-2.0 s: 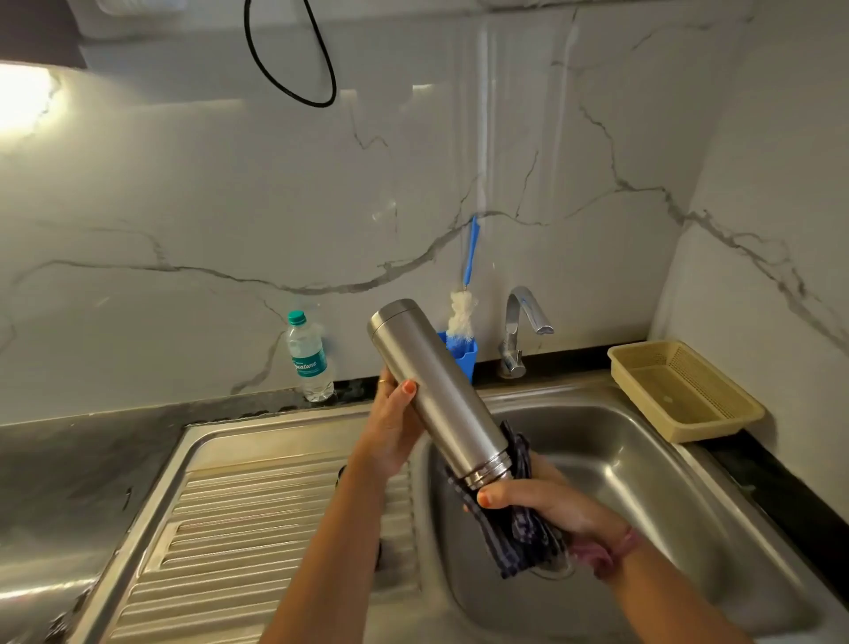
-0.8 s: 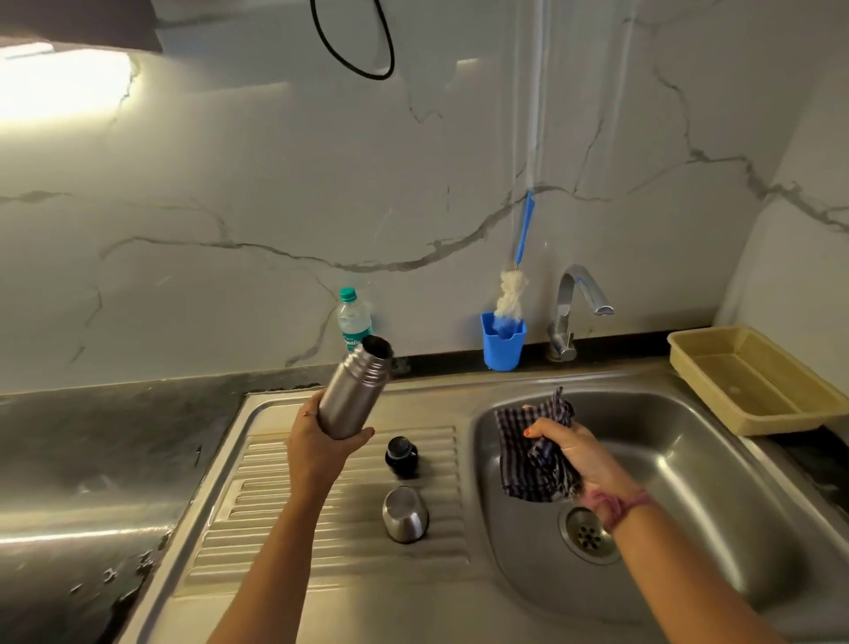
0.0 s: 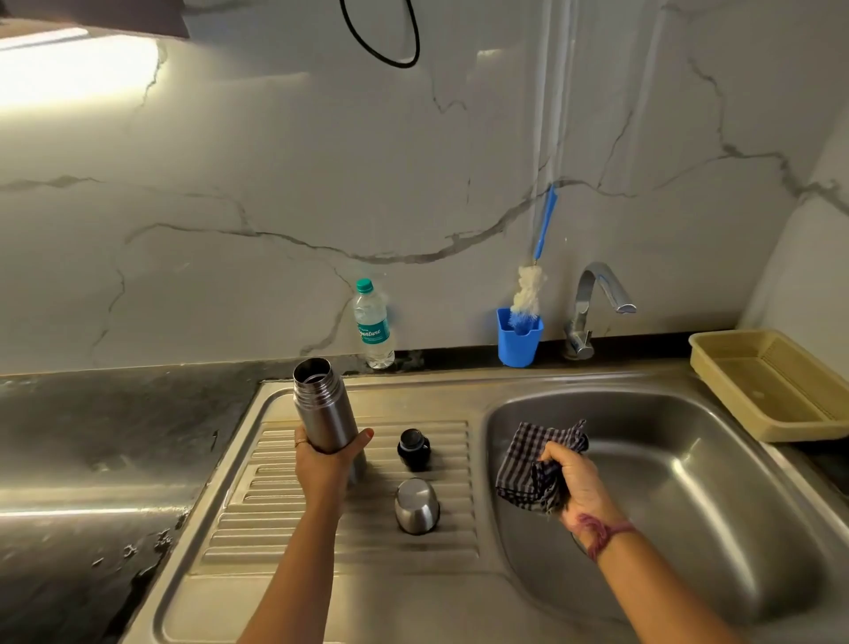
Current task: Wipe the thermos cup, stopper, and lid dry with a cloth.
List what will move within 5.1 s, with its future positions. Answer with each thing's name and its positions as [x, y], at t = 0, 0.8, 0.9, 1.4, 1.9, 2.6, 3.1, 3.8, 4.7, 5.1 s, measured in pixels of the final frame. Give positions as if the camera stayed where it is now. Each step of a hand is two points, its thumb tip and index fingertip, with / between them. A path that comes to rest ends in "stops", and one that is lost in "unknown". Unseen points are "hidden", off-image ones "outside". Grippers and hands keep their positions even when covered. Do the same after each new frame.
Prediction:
dark checkered cloth: [535, 467] [533, 474] [534, 474] [536, 478] [549, 479] [581, 481] [585, 429] [616, 443] [637, 419] [618, 424]
black thermos stopper: [414, 449] [414, 449] [414, 449] [414, 449] [415, 446] [490, 414] [553, 426] [584, 428] [617, 428] hidden
left hand: [376, 435]/[324, 421] [371, 439]/[317, 428] [375, 441]/[310, 427] [422, 458]/[376, 456] [433, 462]/[406, 443] [512, 436]/[484, 407] [561, 432]/[551, 419] [588, 417]/[588, 408] [617, 417]/[616, 400] [601, 409]/[608, 395]
right hand: [535, 460]/[532, 452] [534, 467]/[530, 457] [535, 467]/[533, 460] [538, 468]/[540, 466] [552, 473]/[547, 465] [585, 477]/[579, 470] [579, 446]/[577, 390] [624, 470]/[606, 401] [637, 443]/[631, 378] [622, 446]/[627, 374]

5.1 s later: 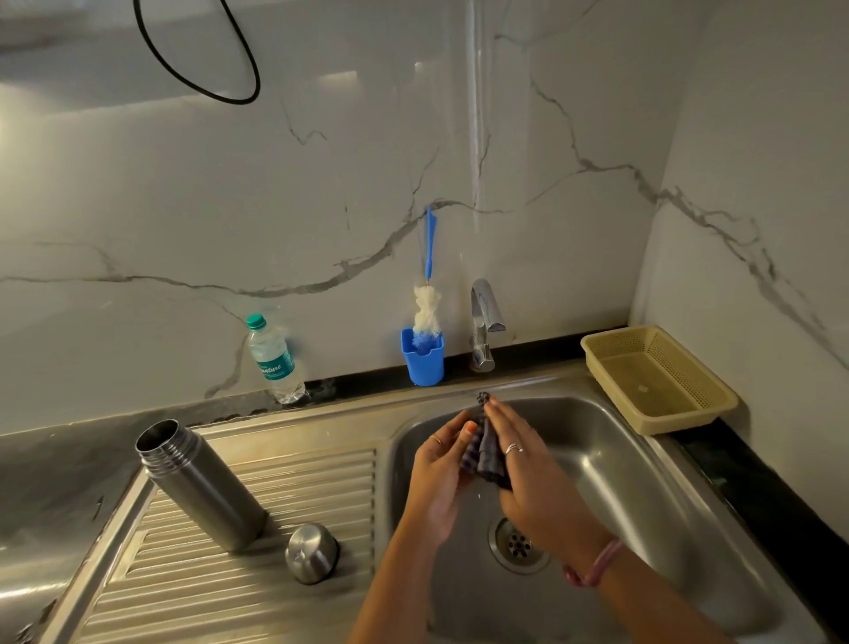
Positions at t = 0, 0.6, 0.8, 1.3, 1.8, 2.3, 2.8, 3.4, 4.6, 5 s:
dark checkered cloth: [486, 447] [486, 450] [483, 454] [488, 446] [483, 453] [499, 436] [498, 432] [483, 444] [490, 461] [491, 462]
left hand: [471, 433]/[480, 417] [470, 431]/[479, 418] [479, 432]/[484, 424] [473, 437]/[476, 432] [482, 433]/[501, 429] [469, 443]/[484, 435] [478, 437]/[482, 430] [471, 429]/[488, 424] [474, 438]/[487, 435] [477, 449]/[493, 444]
right hand: [492, 469]/[490, 396] [496, 471]/[489, 401] [494, 472]/[481, 405] [499, 469]/[482, 405] [493, 473]/[486, 403] [503, 461]/[494, 395] [502, 459]/[497, 394] [492, 463]/[491, 393] [501, 477]/[472, 415] [506, 472]/[475, 417]

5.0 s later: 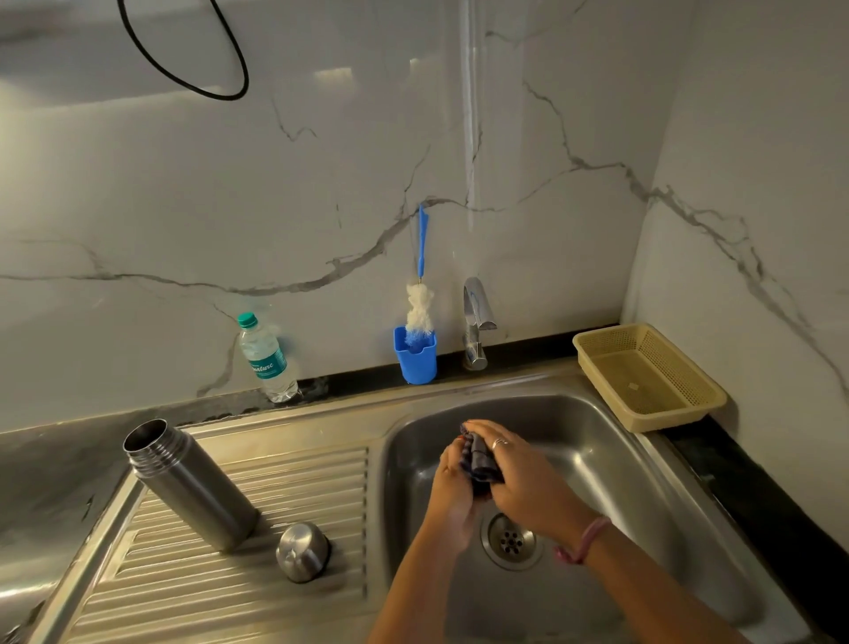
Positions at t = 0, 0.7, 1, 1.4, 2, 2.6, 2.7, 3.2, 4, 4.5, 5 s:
dark checkered cloth: [482, 461] [470, 477] [490, 463] [447, 449] [434, 478] [421, 457] [402, 467] [417, 491] [399, 459] [419, 496] [408, 482]
black thermos stopper: hidden [450, 436] [463, 442] [435, 454] hidden hidden hidden [389, 443] [385, 458] [386, 465] [342, 454]
left hand: [468, 448]/[484, 442] [431, 422]/[451, 430] [474, 454]/[454, 418] [429, 449]/[449, 444] [402, 453]/[418, 466] [393, 446]/[415, 444] [393, 456]/[412, 451] [401, 459]/[386, 420] [384, 439]/[397, 448] [399, 481]/[393, 437] [346, 452]/[321, 424]
right hand: [497, 471]/[465, 416] [470, 497]/[471, 426] [485, 469]/[477, 421] [450, 469]/[454, 409] [434, 533]/[398, 479] [408, 485]/[394, 439] [409, 482]/[400, 422] [415, 480]/[406, 448] [413, 485]/[383, 426] [416, 467]/[393, 440] [423, 481]/[409, 459]

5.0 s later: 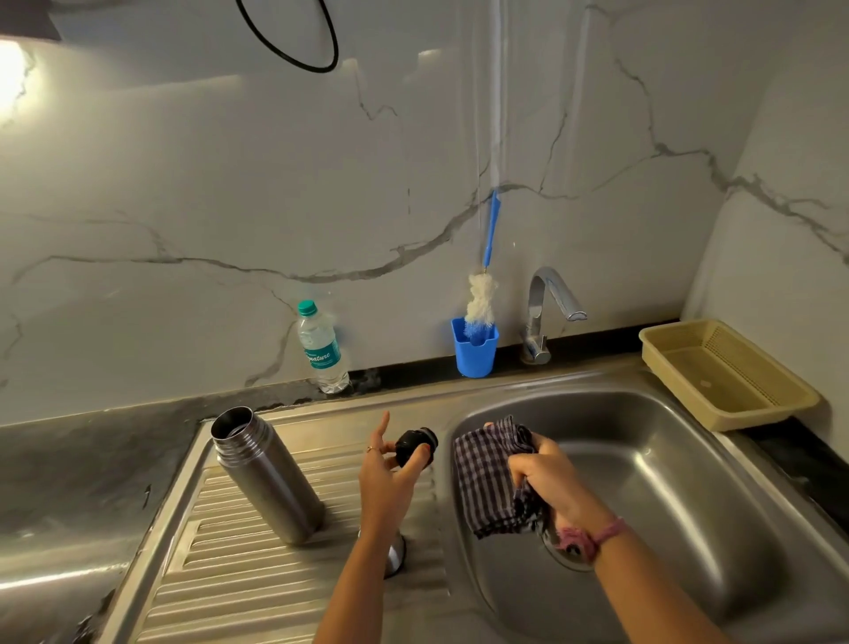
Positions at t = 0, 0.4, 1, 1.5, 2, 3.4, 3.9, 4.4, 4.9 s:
dark checkered cloth: [496, 478] [511, 488] [513, 504] [524, 509] [553, 522] [580, 446] [597, 451] [585, 445] [574, 440]
black thermos stopper: [417, 447] [392, 452] [381, 471] stops
steel thermos lid cup: [391, 552] [391, 552] [391, 552] [380, 543] [422, 539] [565, 454] [574, 450] [579, 454] [563, 441]
left hand: [422, 445]/[393, 415] [409, 464]/[382, 458] [399, 492]/[370, 487] [406, 550]/[360, 506] [445, 558]/[414, 499] [555, 461]/[567, 456] [549, 453]/[567, 445] [559, 427]/[574, 435] [535, 421]/[570, 432]
right hand: [513, 477]/[495, 454] [526, 489]/[509, 456] [527, 506]/[509, 476] [536, 512]/[534, 501] [565, 524]/[575, 521] [590, 476]/[564, 411] [576, 478]/[584, 413] [572, 469]/[570, 407] [572, 471]/[566, 397]

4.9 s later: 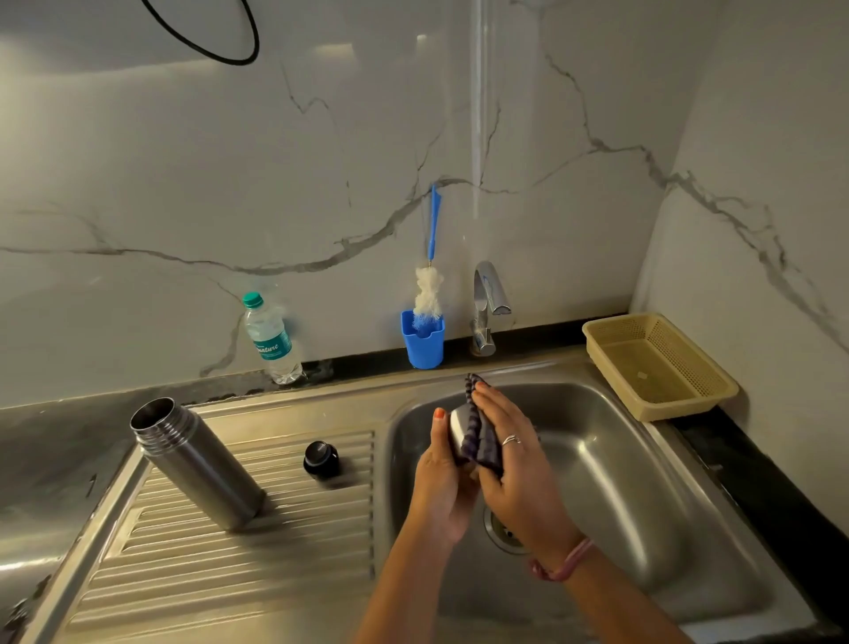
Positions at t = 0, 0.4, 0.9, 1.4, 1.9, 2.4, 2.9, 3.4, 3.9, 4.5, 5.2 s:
dark checkered cloth: [482, 430] [500, 423] [493, 422] [483, 420] [499, 403] [490, 423] [509, 429] [518, 431] [503, 438] [511, 437] [517, 450]
steel thermos lid cup: [462, 432] [474, 427] [471, 419] [468, 411] [465, 404] [454, 423] [469, 439] [481, 438] [485, 447] [492, 450] [490, 455]
left hand: [448, 412]/[486, 422] [471, 404]/[494, 406] [468, 402]/[503, 404] [463, 400]/[495, 399] [463, 399]/[489, 406] [462, 416]/[478, 417] [485, 458]/[471, 422] [501, 469]/[471, 424] [504, 478]/[490, 429] [505, 476]/[502, 432] [488, 480]/[481, 409]
right hand: [481, 459]/[474, 389] [471, 443]/[476, 392] [463, 437]/[466, 386] [466, 435]/[464, 372] [477, 425]/[483, 363] [481, 440]/[466, 381] [505, 438]/[481, 392] [517, 439]/[485, 406] [505, 453]/[466, 413] [505, 436]/[471, 418] [491, 415]/[472, 420]

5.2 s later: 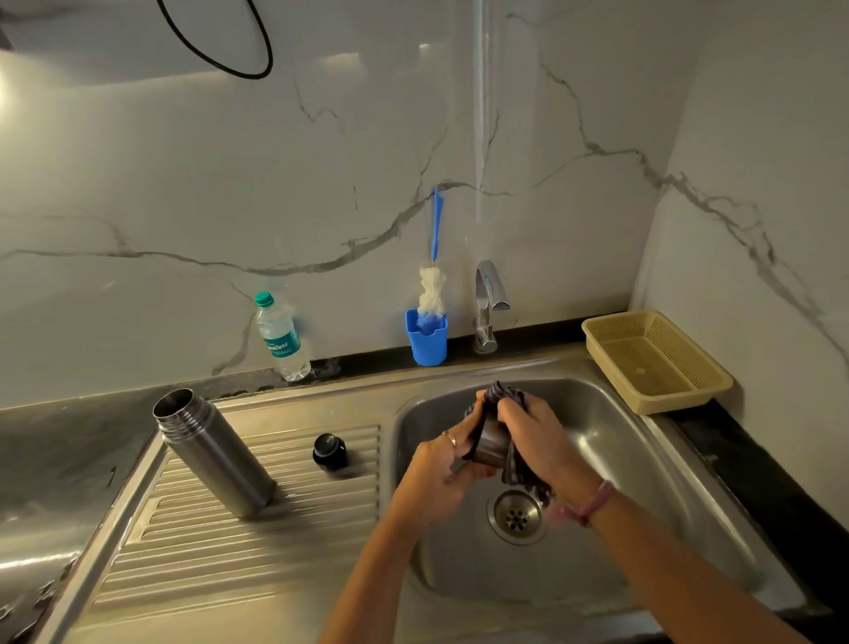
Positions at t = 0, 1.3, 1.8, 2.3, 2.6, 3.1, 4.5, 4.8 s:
dark checkered cloth: [515, 436] [517, 426] [510, 429] [474, 414] [504, 430] [471, 447] [444, 509] [444, 512]
steel thermos lid cup: [490, 442] hidden hidden [472, 444] [479, 437] hidden [325, 494] [322, 494]
left hand: [488, 465]/[481, 399] [482, 449]/[498, 432] [463, 439]/[502, 429] [464, 441]/[484, 427] [468, 439]/[487, 426] [459, 445]/[477, 425] [294, 572]/[333, 501] [322, 513]/[331, 470]
right hand: [490, 402]/[472, 408] [470, 425]/[473, 404] [469, 476]/[464, 419] [483, 419]/[463, 394] [497, 445]/[486, 398] [469, 446]/[450, 416] [454, 456]/[435, 480] [458, 463]/[442, 482]

